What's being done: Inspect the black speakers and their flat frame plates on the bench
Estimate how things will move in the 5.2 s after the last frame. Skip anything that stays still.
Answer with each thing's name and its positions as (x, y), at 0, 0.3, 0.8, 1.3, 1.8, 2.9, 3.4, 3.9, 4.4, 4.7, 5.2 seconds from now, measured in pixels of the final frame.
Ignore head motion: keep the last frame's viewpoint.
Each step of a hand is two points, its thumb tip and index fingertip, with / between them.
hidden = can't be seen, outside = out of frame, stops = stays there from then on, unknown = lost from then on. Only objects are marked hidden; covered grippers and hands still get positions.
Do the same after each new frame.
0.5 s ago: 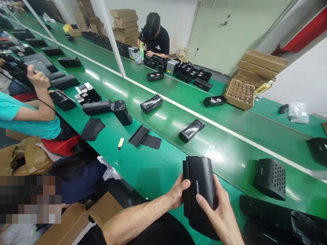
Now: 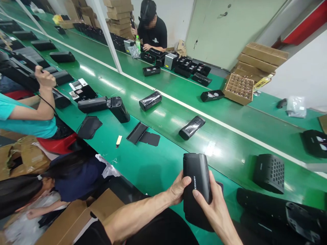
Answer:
black speaker body: (197, 189) (198, 179) (205, 198) (207, 198) (200, 198) (197, 203) (195, 200) (236, 151) (253, 157) stops
black perforated frame plate: (185, 184) (184, 175) (197, 208) (203, 208) (199, 212) (193, 211) (193, 204) (239, 152) (258, 157) stops
black perforated frame plate: (137, 133) (137, 133) (137, 133) (137, 133) (137, 133) (137, 133) (137, 133) (137, 133) (137, 133) (137, 133) (168, 157)
left hand: (190, 179)/(196, 171) (190, 170)/(187, 161) (181, 188)/(181, 162) (177, 182)/(178, 166) (184, 203)/(185, 172) unknown
right hand: (197, 186)/(210, 169) (197, 194)/(216, 178) (214, 232)/(218, 208) (228, 229)/(236, 202) (200, 226)/(199, 188) (210, 218)/(206, 205) (205, 218)/(201, 205) (244, 162)/(230, 160) (224, 174)/(228, 181) (185, 171)/(185, 175) (175, 166)/(176, 163)

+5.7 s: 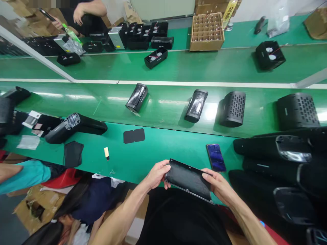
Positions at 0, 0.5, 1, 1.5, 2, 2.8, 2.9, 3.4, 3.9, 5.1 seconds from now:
black perforated frame plate: (188, 180) (189, 181) (188, 181) (188, 179) (188, 178) (186, 175) (186, 175) (187, 175) stops
left hand: (173, 165)/(174, 167) (172, 174)/(174, 168) (172, 173)/(174, 167) (172, 171)/(174, 166) (171, 170)/(173, 165) (170, 170)/(173, 162) (170, 170)/(173, 161) (171, 170)/(173, 162) (171, 169)/(173, 162) (168, 167)/(172, 160)
right hand: (202, 173)/(198, 173) (207, 176)/(205, 176) (206, 175)/(206, 177) (206, 175)/(206, 178) (204, 173)/(205, 176) (205, 172)/(201, 168) stops

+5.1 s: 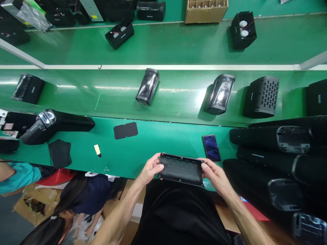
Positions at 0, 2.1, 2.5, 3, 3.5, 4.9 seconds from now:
black speaker body: (220, 94) hidden (193, 165) (185, 167) (179, 158) (173, 180)
black perforated frame plate: (181, 169) (142, 173) (163, 171) (162, 179) (162, 170) hidden
left hand: (163, 165)/(166, 156) (125, 171)/(153, 153) (156, 166)/(177, 155) (160, 170)/(182, 156) (160, 159)/(176, 150) (141, 192)/(138, 166)

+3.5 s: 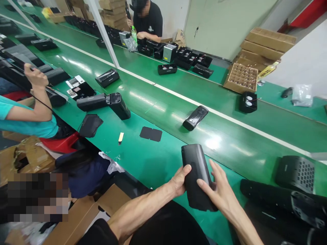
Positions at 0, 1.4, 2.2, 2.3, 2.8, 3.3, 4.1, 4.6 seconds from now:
black speaker body: (197, 176) (166, 194) (206, 203) (206, 204) (203, 192) (198, 188) (245, 135) (242, 139)
black perforated frame plate: (184, 176) hidden (203, 214) (202, 215) (201, 200) (197, 191) (250, 134) (246, 139)
left hand: (188, 165)/(198, 167) (162, 184)/(159, 164) (174, 200)/(175, 173) (174, 200)/(175, 174) (177, 184)/(175, 171) (175, 172)/(173, 175) (158, 145)/(158, 147) (144, 133)/(143, 133)

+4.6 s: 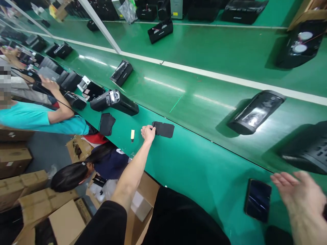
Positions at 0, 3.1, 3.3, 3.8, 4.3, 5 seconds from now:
black speaker body: (256, 112) (240, 161) (231, 165) stops
stack of black perforated plates: hidden (148, 155) (160, 139) (172, 163) (157, 154) (150, 129)
black perforated frame plate: hidden hidden hidden (172, 167) (185, 166) (182, 177)
thin black mesh sheet: (163, 129) (172, 148) stops
left hand: (154, 128)/(153, 127) (140, 168)/(141, 161) (150, 144)/(151, 139) (160, 161)/(164, 154) (148, 149)/(151, 144) (148, 140)/(145, 133)
right hand: (284, 163)/(291, 171) (230, 173)/(256, 163) (221, 178)/(244, 170) (184, 163)/(193, 155) (199, 166)/(200, 168) (196, 175)/(199, 181)

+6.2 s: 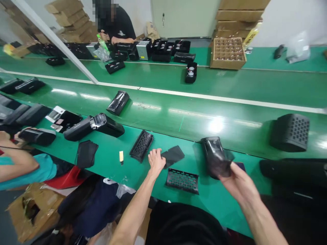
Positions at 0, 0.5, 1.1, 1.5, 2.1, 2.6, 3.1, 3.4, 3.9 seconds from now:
black perforated frame plate: (182, 181) (182, 181) (182, 181) (183, 180) (185, 185) (192, 190) (201, 195) (206, 198) (211, 200)
thin black mesh sheet: (220, 165) (201, 185) (189, 185) (186, 181) (188, 185) (196, 192) (210, 198) (218, 202) (224, 205)
thin black mesh sheet: (173, 156) (184, 159) stops
left hand: (162, 157)/(162, 151) (182, 173)/(186, 176) (177, 181)/(180, 180) (171, 174)/(170, 169) (173, 174)/(172, 176) (177, 179)/(176, 175) (184, 183)/(183, 177) (188, 186)/(187, 178) (190, 184)/(190, 179)
right hand: (227, 160)/(221, 159) (208, 181)/(204, 178) (193, 182)/(195, 186) (195, 179)/(199, 175) (196, 179)/(197, 177) (206, 186)/(211, 190) (220, 192)/(222, 195) (225, 193)/(227, 197) (229, 195)/(230, 198)

